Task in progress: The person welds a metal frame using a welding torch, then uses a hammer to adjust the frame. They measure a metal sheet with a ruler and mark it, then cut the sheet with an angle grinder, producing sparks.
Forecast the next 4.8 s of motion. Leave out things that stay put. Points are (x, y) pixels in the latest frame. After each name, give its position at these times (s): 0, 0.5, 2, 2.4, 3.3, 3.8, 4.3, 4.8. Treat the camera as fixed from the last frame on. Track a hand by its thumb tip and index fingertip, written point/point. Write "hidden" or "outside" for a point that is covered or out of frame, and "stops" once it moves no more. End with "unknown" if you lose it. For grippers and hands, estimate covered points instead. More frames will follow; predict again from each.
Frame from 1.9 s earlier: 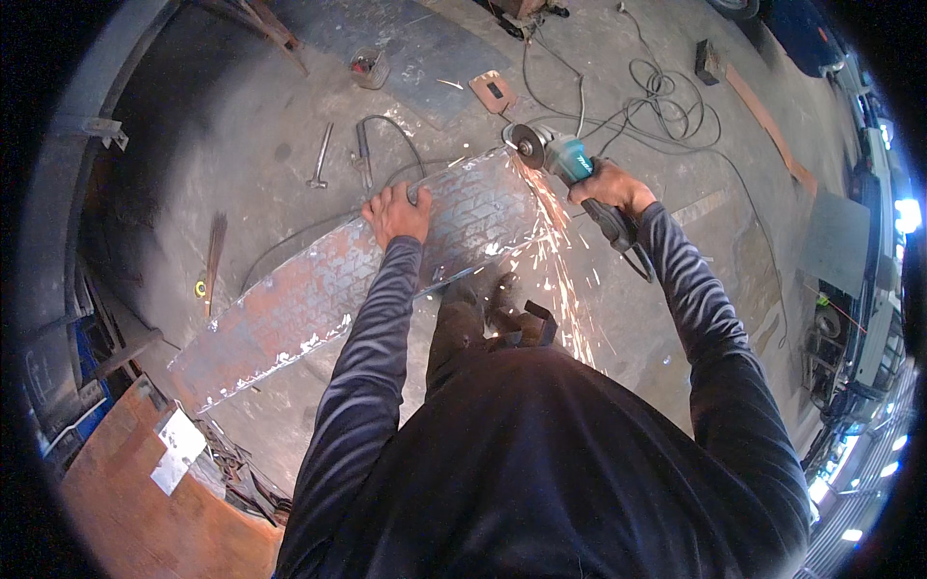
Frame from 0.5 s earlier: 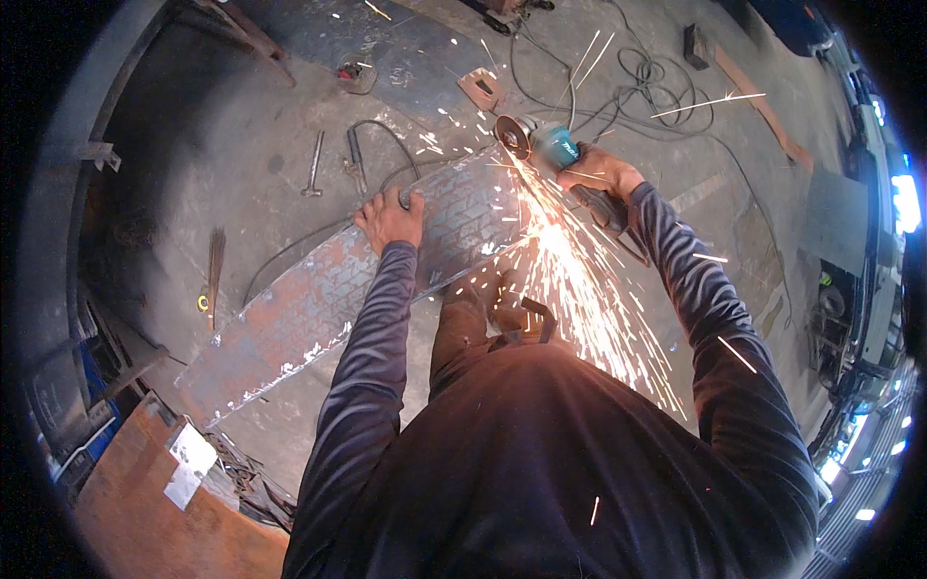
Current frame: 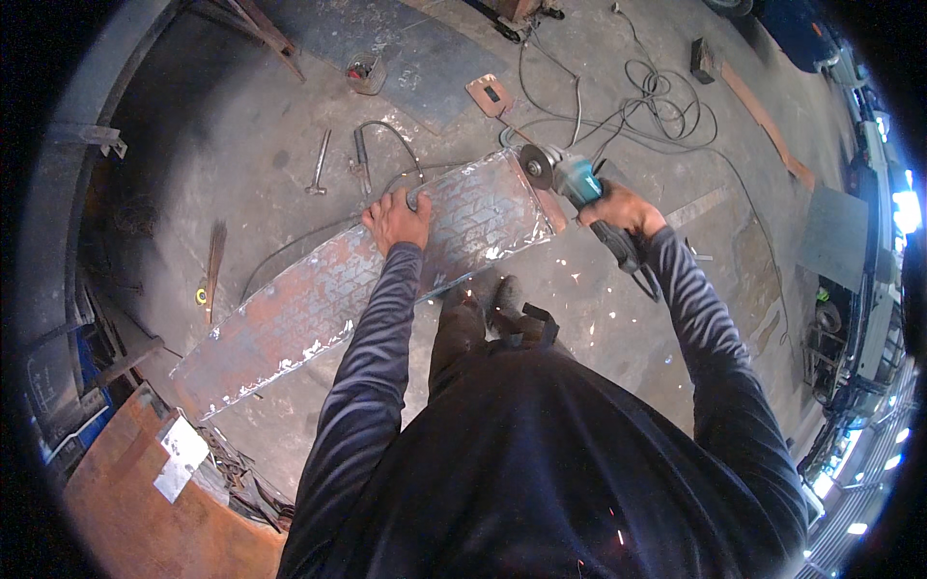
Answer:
teal corded angle grinder: (584, 190) (624, 301) (678, 339) (679, 341) (674, 343) (681, 334) (701, 289) (709, 271)
metal frame with rusty tread plate: (355, 279) (356, 255) (338, 256) (336, 250) (360, 258) stops
left hand: (422, 196)/(401, 192) (410, 194)/(392, 186) (483, 155)/(470, 134) (481, 157)/(470, 147) (523, 249)/(525, 223) (518, 234)/(519, 206) (506, 375)/(499, 373) (498, 375)/(502, 370)
right hand: (585, 220)/(593, 201) (627, 314)/(616, 307) (684, 347)/(668, 341) (685, 350)/(670, 343) (681, 347)/(665, 341) (685, 341)/(669, 335) (712, 291)/(690, 290) (719, 274)/(698, 276)

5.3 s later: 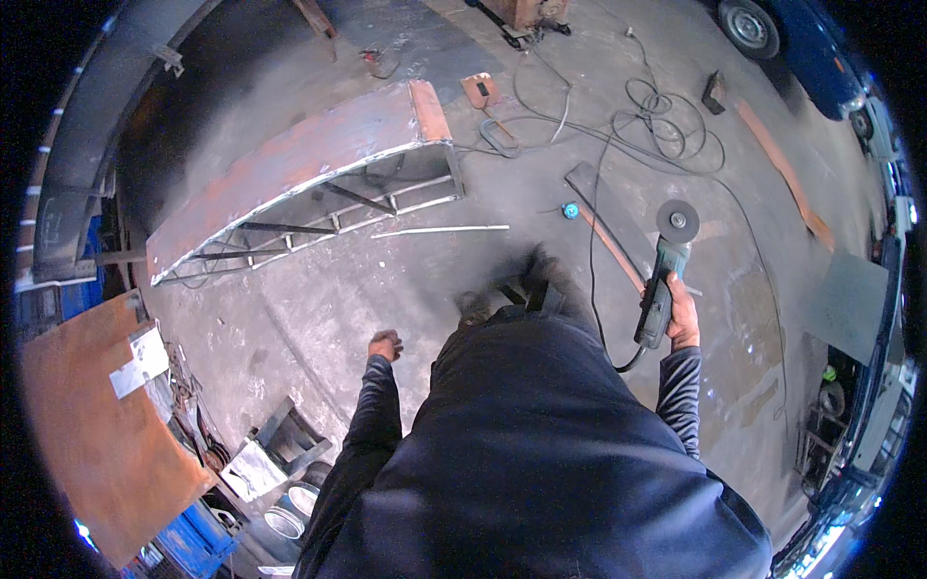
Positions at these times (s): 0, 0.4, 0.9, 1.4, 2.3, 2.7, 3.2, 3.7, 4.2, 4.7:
teal corded angle grinder: (665, 275) (662, 236) (683, 209) (692, 214) (681, 249) (678, 287) (671, 282) (683, 252) (686, 212) (676, 109)
left hand: (393, 331)/(395, 330) (417, 353)/(422, 357) (483, 281)/(479, 279) (466, 289)/(462, 281) (434, 278)/(435, 273) (433, 295)/(434, 301) (474, 302)/(476, 299) (506, 306)/(508, 301) (570, 268)/(558, 262) (690, 187)/(673, 175)
right hand: (672, 270)/(657, 274) (674, 228)/(655, 246) (695, 199)/(676, 216) (704, 204)/(684, 223) (691, 241)/(673, 258) (686, 279)/(672, 298) (675, 272)/(661, 290) (691, 241)/(677, 259) (693, 203)/(682, 226) (691, 103)/(668, 114)

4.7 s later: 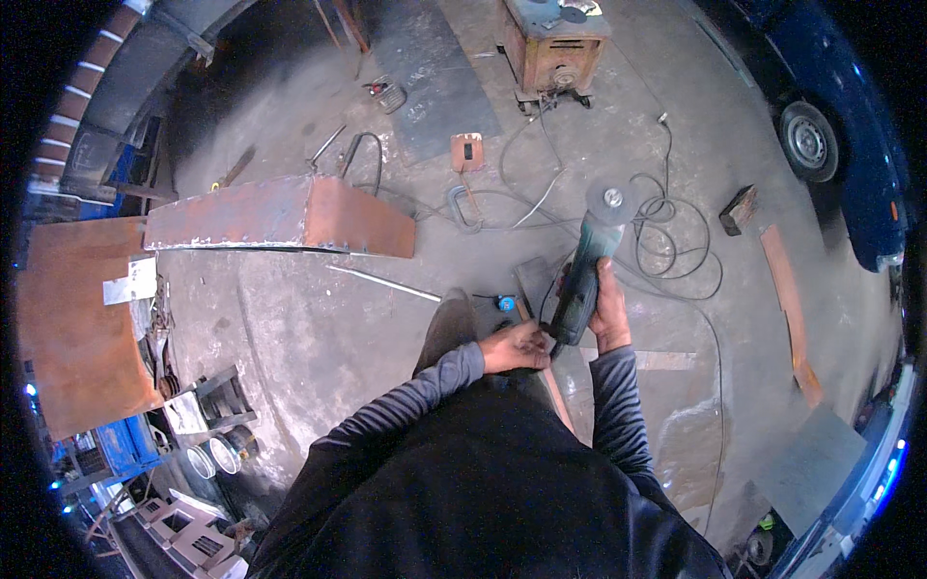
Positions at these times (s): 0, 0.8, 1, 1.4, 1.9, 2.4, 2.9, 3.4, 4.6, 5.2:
teal corded angle grinder: (589, 261) (790, 73) hidden outside outside (558, 7) (563, 10) (569, 7) (579, 25) (565, 24)
left hand: (546, 363)/(550, 336) (402, 210)/(401, 205) (411, 220)/(413, 219) (423, 247)/(423, 246) (456, 230)/(458, 231) (493, 224)/(491, 228) (479, 202)/(479, 214) (499, 201)/(490, 208) (502, 213)/(501, 216) (508, 198)/(501, 203)
right hand: (611, 259)/(581, 262) (814, 82)/(796, 80) unknown

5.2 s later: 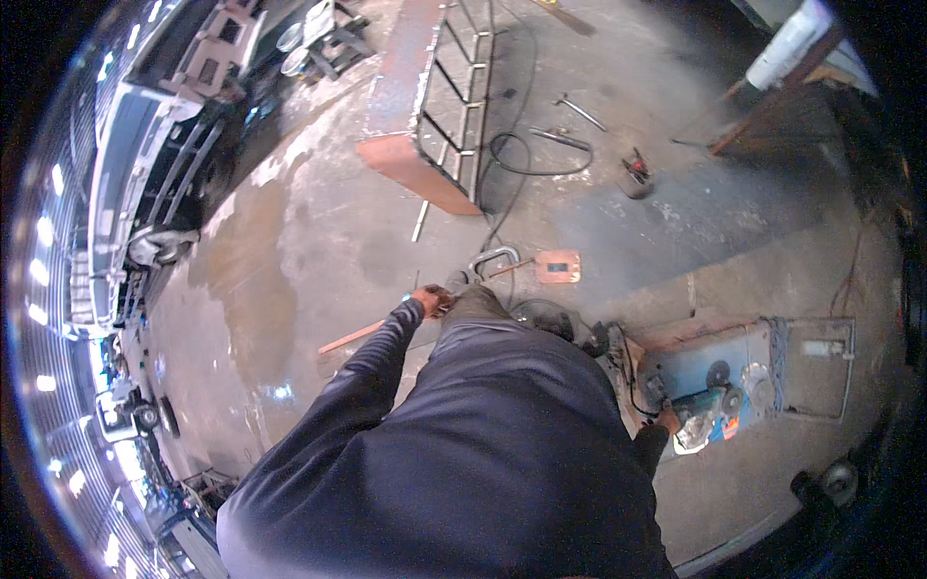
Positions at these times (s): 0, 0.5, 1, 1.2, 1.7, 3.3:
left hand: (452, 310)/(455, 303) (468, 302)/(472, 300) (479, 127)/(500, 81) (567, 134)/(624, 97) outside (494, 58)/(452, 56)
right hand: (674, 405)/(672, 420) (697, 425)/(710, 431) (856, 446)/(881, 396) unknown

